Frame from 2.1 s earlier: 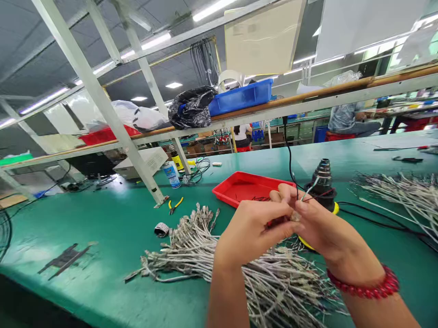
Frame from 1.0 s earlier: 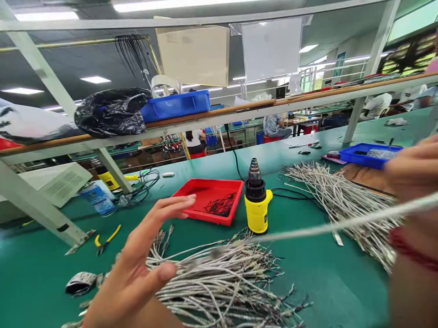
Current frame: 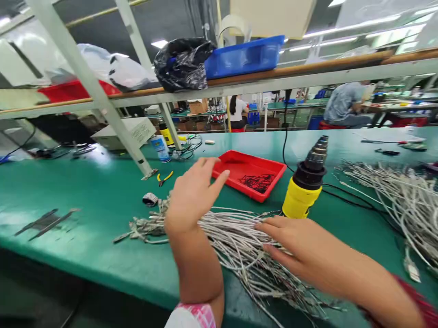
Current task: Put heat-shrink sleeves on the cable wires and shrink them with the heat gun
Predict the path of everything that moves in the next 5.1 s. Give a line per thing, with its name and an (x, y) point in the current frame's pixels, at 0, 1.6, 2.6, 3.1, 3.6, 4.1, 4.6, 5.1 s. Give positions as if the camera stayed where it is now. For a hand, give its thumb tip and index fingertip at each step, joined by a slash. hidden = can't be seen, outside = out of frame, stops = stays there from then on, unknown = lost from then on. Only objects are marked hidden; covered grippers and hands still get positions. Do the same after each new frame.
grey cable with wire ends: hidden (72, 144) (212, 140) (252, 146) (266, 163) (266, 171) stops
black heat-shrink sleeve: hidden hidden hidden (296, 146) (325, 152) (327, 153) (315, 154) (318, 155)
left hand: (230, 168)/(225, 161) (100, 150)/(136, 161) (212, 146)/(216, 166) (253, 144)/(249, 179) (270, 160)/(267, 188) (278, 162)/(278, 188) (281, 162)/(276, 187) (277, 162)/(270, 190)

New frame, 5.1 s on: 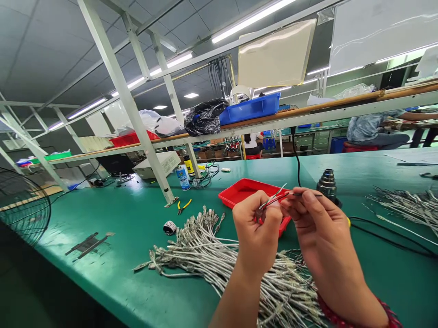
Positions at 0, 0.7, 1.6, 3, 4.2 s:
grey cable with wire ends: (264, 208) (264, 209) (268, 207) (282, 211) (268, 210)
left hand: (273, 199)/(269, 225) (276, 202)/(274, 226) (283, 202)/(284, 226) (297, 212)/(301, 231) (287, 210)/(294, 215)
right hand: (303, 191)/(297, 191) (302, 192)/(296, 192) (303, 190)/(298, 193) (303, 212)/(308, 231) (295, 211)/(298, 213)

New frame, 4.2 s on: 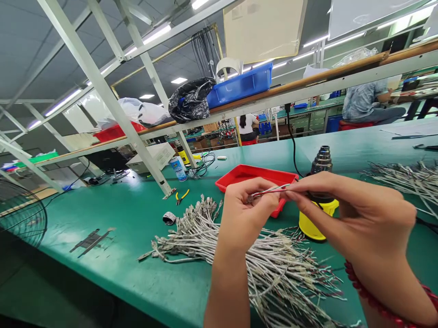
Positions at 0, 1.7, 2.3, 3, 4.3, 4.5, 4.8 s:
grey cable with wire ends: (259, 194) (260, 183) (255, 188) (243, 193) (244, 195) (239, 194) (237, 194)
black heat-shrink sleeve: hidden (305, 189) (306, 188) (306, 185) (285, 185) (285, 182) (282, 187)
left hand: (279, 193)/(287, 197) (291, 181)/(284, 187) (290, 178)/(280, 182) (286, 183)/(279, 185) (283, 192)/(274, 201) (272, 187)/(270, 195) (269, 186)/(268, 194)
right hand: (288, 192)/(291, 195) (283, 184)/(279, 186) (322, 171)/(317, 165) (292, 187)/(286, 175) (284, 191)/(286, 195) (283, 188)/(279, 176) (280, 192)/(280, 186)

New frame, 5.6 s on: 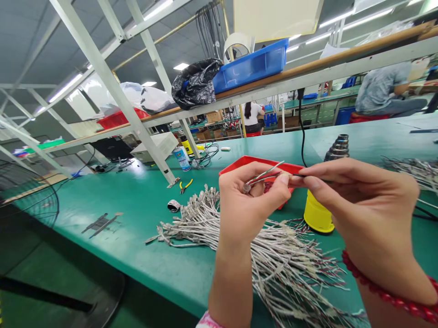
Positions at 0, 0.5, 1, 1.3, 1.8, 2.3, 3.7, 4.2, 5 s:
grey cable with wire ends: (251, 184) (252, 184) (260, 186) (267, 183) (268, 182) (287, 171) (288, 176) (301, 177) (300, 175)
black heat-shrink sleeve: (301, 176) (300, 176) (303, 185) (310, 180) (312, 180) (321, 184) (309, 172) (314, 169) (322, 162)
left hand: (291, 176)/(290, 181) (293, 176)/(294, 183) (295, 187)/(292, 191) (289, 181)/(286, 196) (288, 181)/(287, 195) (296, 171)/(285, 194) (289, 163)/(292, 175) (304, 180)/(298, 183) (302, 177)/(296, 178)
right hand: (297, 180)/(302, 174) (297, 180)/(303, 176) (302, 189)/(304, 193) (309, 185)/(313, 191) (311, 182)/(316, 185) (291, 182)/(301, 171) (288, 187)/(300, 158) (315, 167)/(318, 163) (299, 165)/(308, 167)

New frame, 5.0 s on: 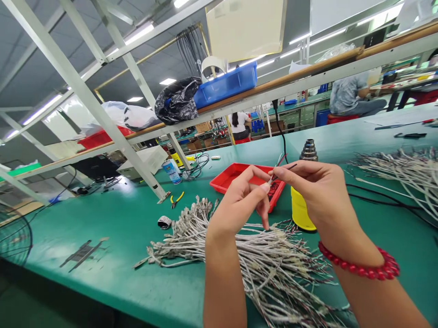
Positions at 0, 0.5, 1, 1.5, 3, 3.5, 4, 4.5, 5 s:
grey cable with wire ends: (271, 182) (260, 175) (266, 183) (273, 180) (263, 170) (264, 172) (264, 173) (264, 172) (271, 153)
black heat-shrink sleeve: (286, 169) (276, 166) (282, 186) hidden (284, 162) (283, 158) (282, 158) (281, 158) (285, 146)
left hand: (273, 184)/(269, 185) (261, 177)/(261, 176) (264, 178)/(266, 182) (271, 180)/(277, 198) (267, 173)/(275, 173) (268, 175)/(277, 176) (268, 176)/(275, 181) (266, 175)/(272, 184) (274, 157)/(269, 166)
right hand: (268, 173)/(277, 174) (265, 175)/(266, 172) (270, 179)/(273, 166) (275, 174)/(279, 187) (269, 169)/(270, 167) stops

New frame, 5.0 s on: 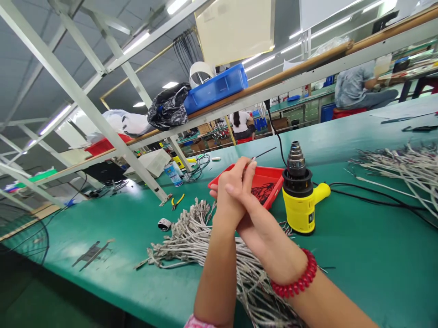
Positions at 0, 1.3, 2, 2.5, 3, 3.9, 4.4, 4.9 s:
grey cable with wire ends: (253, 159) (286, 142) (287, 140) (271, 144) (272, 144) (278, 142) (286, 142) (289, 142)
black heat-shrink sleeve: (266, 152) (300, 137) (301, 135) (284, 139) (285, 141) (291, 139) (300, 138) (303, 137)
left hand: (255, 164)/(253, 172) (284, 143)/(277, 156) (287, 141)/(277, 155) (271, 145)/(264, 158) (272, 147)/(265, 158) (278, 145)/(271, 156) (287, 142)/(277, 156) (290, 142)/(279, 157)

